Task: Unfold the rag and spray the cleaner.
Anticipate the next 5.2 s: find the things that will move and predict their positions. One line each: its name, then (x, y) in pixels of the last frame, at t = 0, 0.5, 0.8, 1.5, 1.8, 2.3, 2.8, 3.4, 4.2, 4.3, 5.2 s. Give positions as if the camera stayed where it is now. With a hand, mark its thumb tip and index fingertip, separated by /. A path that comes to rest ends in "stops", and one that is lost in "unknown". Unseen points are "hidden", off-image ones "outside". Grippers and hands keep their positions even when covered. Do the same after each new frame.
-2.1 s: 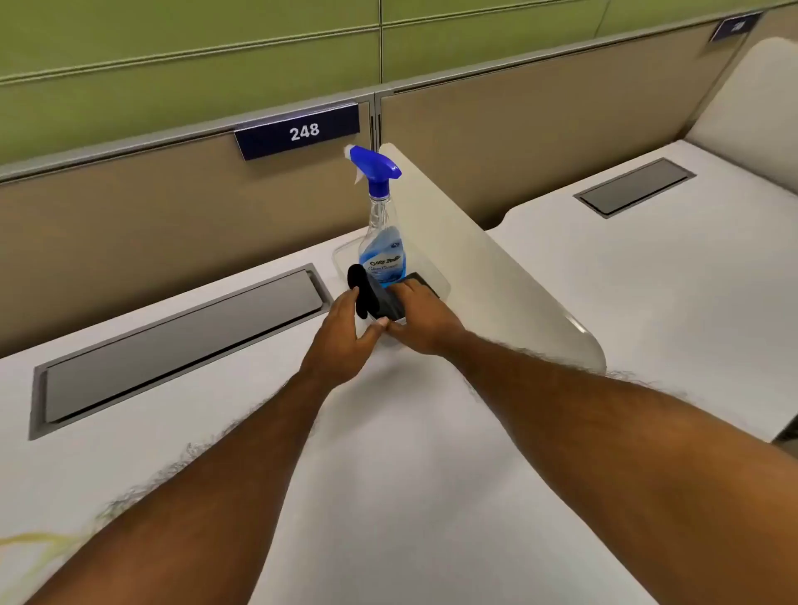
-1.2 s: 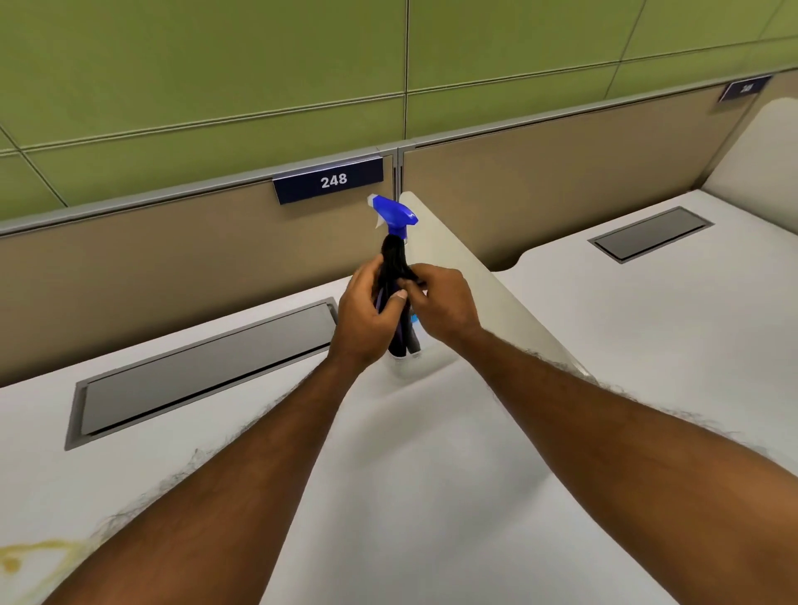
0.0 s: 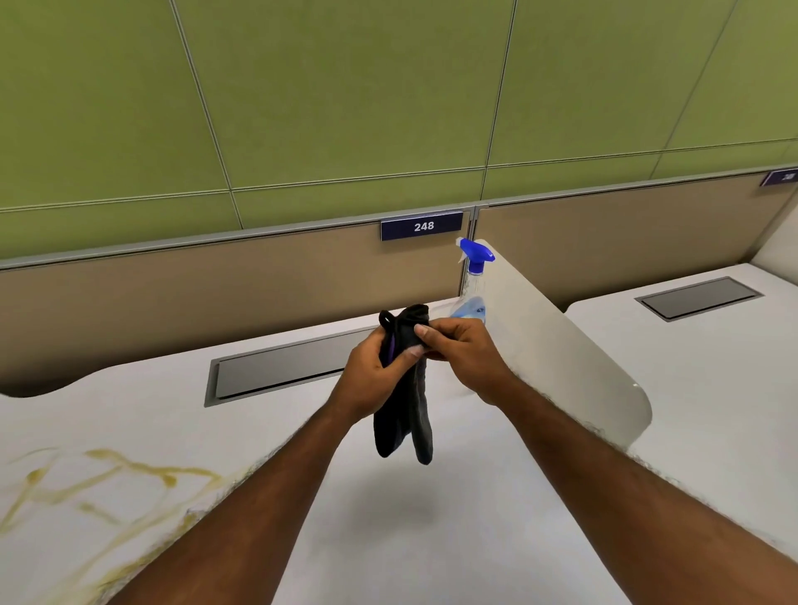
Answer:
dark gray and purple rag: (404, 387) (388, 376) (382, 373) (400, 391) (403, 385) (391, 352) (379, 349) (366, 341) (350, 351) (350, 353) (365, 367)
blue cleaner spray bottle: (471, 294) (471, 294) (471, 294) (471, 294) (471, 294) (471, 294) (466, 300) (477, 299) (465, 461) (470, 460) (513, 423)
left hand: (420, 347)/(413, 334) (348, 328)/(355, 336) (339, 320)/(347, 325) (350, 357)/(362, 318) (356, 349)/(364, 310) (360, 330)/(366, 297) (345, 326)/(352, 291) (333, 314)/(332, 279) (308, 310)/(303, 266) (304, 309)/(299, 267) (330, 326)/(330, 285)
right hand: (419, 327)/(410, 326) (434, 316)/(424, 321) (446, 314)/(435, 320) (448, 338)/(444, 345) (445, 342)/(444, 349) (457, 313)/(467, 312) (459, 273)/(473, 265) (468, 256)/(463, 248) (426, 406)/(441, 394) (432, 405)/(449, 391) (498, 364)/(505, 355)

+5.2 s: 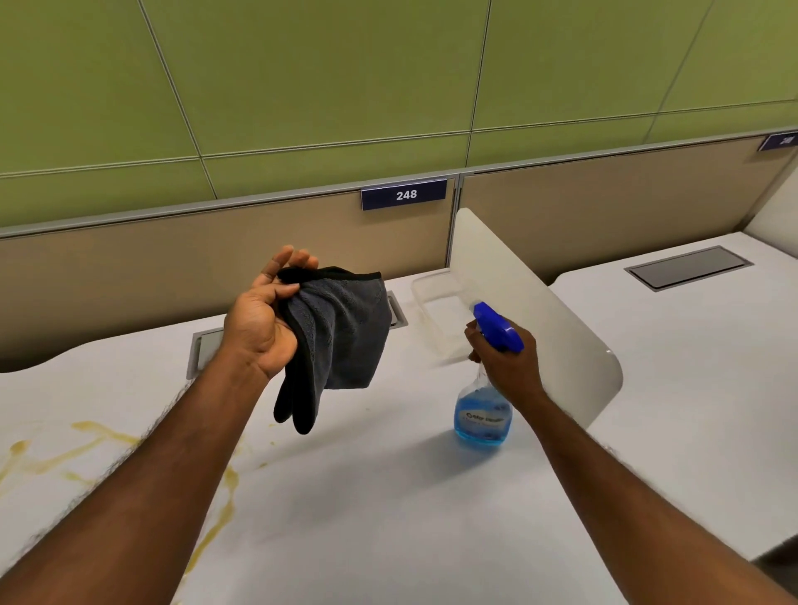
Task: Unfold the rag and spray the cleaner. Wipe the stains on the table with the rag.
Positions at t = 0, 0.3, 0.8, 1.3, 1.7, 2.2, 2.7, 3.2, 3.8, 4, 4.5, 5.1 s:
dark gray and purple rag: (333, 336) (352, 340) (356, 350) (344, 394) (282, 438) (183, 482) (146, 505) (46, 470) (73, 569) (71, 582) (105, 566) (103, 566)
blue cleaner spray bottle: (486, 389) (497, 359) (494, 355) (504, 358) stops
left hand: (296, 294)/(294, 251) (316, 302)/(313, 262) (323, 317)/(323, 279) (312, 360)/(316, 318) (210, 400)/(216, 360) (137, 476)/(143, 444) (68, 503)/(84, 491) outside/(0, 435) outside outside outside outside
right hand: (470, 332)/(478, 323) (486, 306)/(494, 299) (478, 324)/(510, 305) (386, 378)/(410, 347) (304, 403)/(323, 372) (193, 444)/(193, 419) (153, 460)/(158, 434) (115, 420)/(84, 412) outside outside (28, 604)/(99, 512) (24, 604)/(94, 514)

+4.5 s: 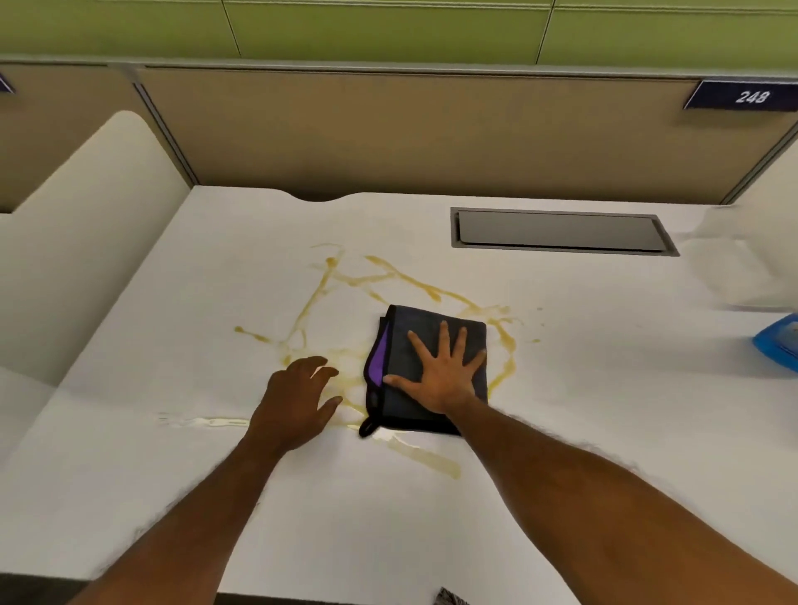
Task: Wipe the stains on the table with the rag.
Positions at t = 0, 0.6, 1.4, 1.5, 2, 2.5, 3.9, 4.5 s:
dark gray and purple rag: (428, 371) (425, 370) (400, 407) (411, 406) (385, 402) (360, 396) (271, 392) (224, 395)
left hand: (340, 396)/(334, 373) (278, 394)/(263, 372) (218, 397)/(214, 371) (203, 396)/(200, 375) (160, 419)/(166, 387) (158, 428)/(164, 397) (138, 433)/(132, 398) (130, 429)/(125, 404)
right hand: (387, 375)/(414, 330) (380, 374)/(410, 330) (375, 418)/(379, 382) (388, 413)/(392, 378) (356, 405)/(367, 370) (317, 404)/(346, 361) (229, 409)/(257, 364) (172, 420)/(203, 368)

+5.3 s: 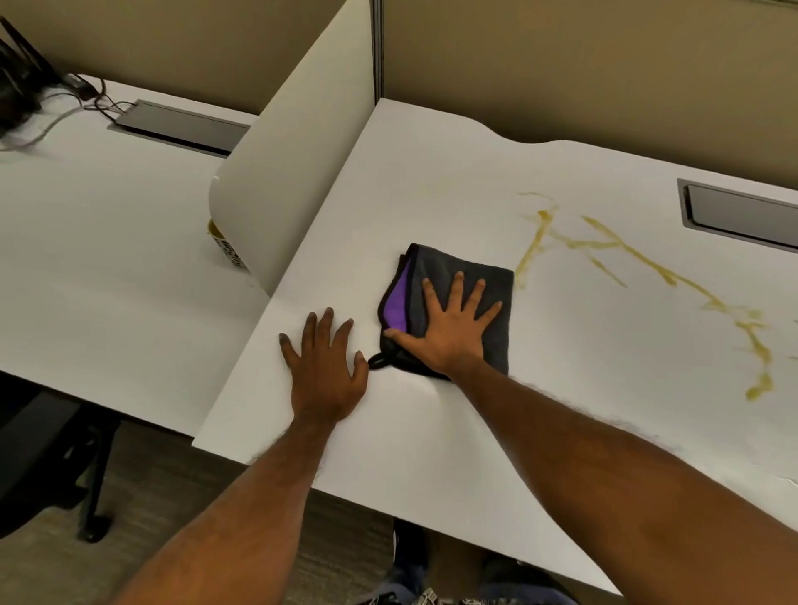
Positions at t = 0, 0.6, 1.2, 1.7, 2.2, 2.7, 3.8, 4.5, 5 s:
dark gray and purple rag: (445, 312) (484, 334) (515, 319) (529, 314) (555, 305) (561, 310) (600, 261) (574, 222) (521, 211)
left hand: (357, 356)/(346, 324) (360, 357)/(345, 326) (406, 341)/(376, 301) (412, 326)/(386, 295) (416, 318)/(400, 292) (435, 304)/(418, 280) (462, 250)/(448, 230) (460, 246)/(446, 230) (453, 238)/(436, 218)
right hand: (391, 331)/(427, 282) (449, 351)/(457, 306) (483, 313)/(491, 281) (488, 319)/(504, 275) (510, 312)/(523, 275) (515, 322)/(525, 281) (559, 244)/(590, 229) (534, 212)/(564, 194) (484, 212)/(497, 189)

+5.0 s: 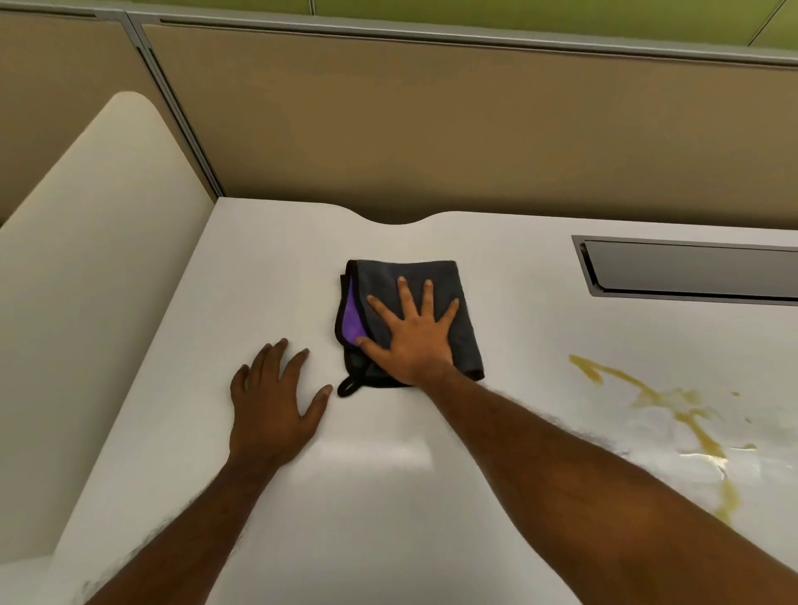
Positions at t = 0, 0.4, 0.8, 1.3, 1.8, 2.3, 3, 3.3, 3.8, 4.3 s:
dark gray and purple rag: (407, 323) (420, 305) (505, 285) (343, 286) (451, 273) (385, 335) (509, 386) (465, 436) (510, 466) (554, 458)
left hand: (323, 388)/(302, 355) (320, 388)/(301, 356) (322, 387)/(303, 356) (300, 375)/(272, 339) (315, 375)/(303, 348) (308, 377)/(289, 350) (334, 395)/(308, 351) (334, 392)/(309, 346) (344, 457)/(314, 391) (411, 446)/(377, 382)
right hand: (359, 340)/(374, 297) (372, 314)/(394, 277) (463, 279)/(497, 259) (297, 300)/(320, 263) (415, 277)/(433, 251) (347, 348)/(358, 309) (467, 385)/(489, 346) (418, 453)/(433, 396) (470, 482)/(487, 421) (512, 470)/(526, 411)

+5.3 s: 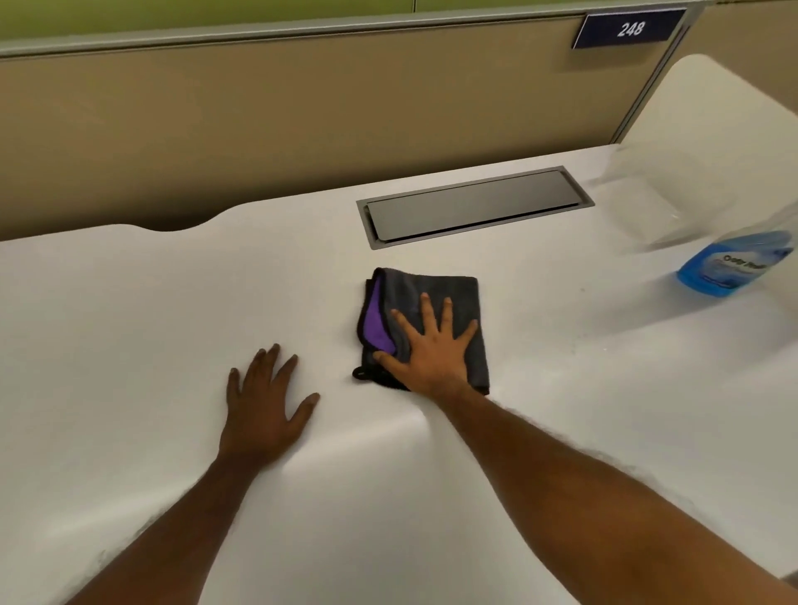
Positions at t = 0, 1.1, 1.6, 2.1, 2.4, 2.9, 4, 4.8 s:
dark gray and purple rag: (423, 332) (494, 400) (551, 473) (511, 488) (501, 491) (575, 411) (589, 330) (486, 282)
left hand: (314, 393)/(292, 360) (321, 441)/(303, 400) (325, 476)/(307, 428) (328, 510)/(313, 456) (392, 507)/(376, 455) (438, 481)/(409, 439) (450, 406)/(420, 380) (457, 372)/(424, 338)
right hand: (376, 356)/(395, 311) (450, 425)/(462, 376) (494, 489)/(517, 434) (479, 522)/(483, 463) (457, 539)/(464, 464) (528, 430)/(543, 381) (552, 340)/(564, 307) (453, 310)/(460, 272)

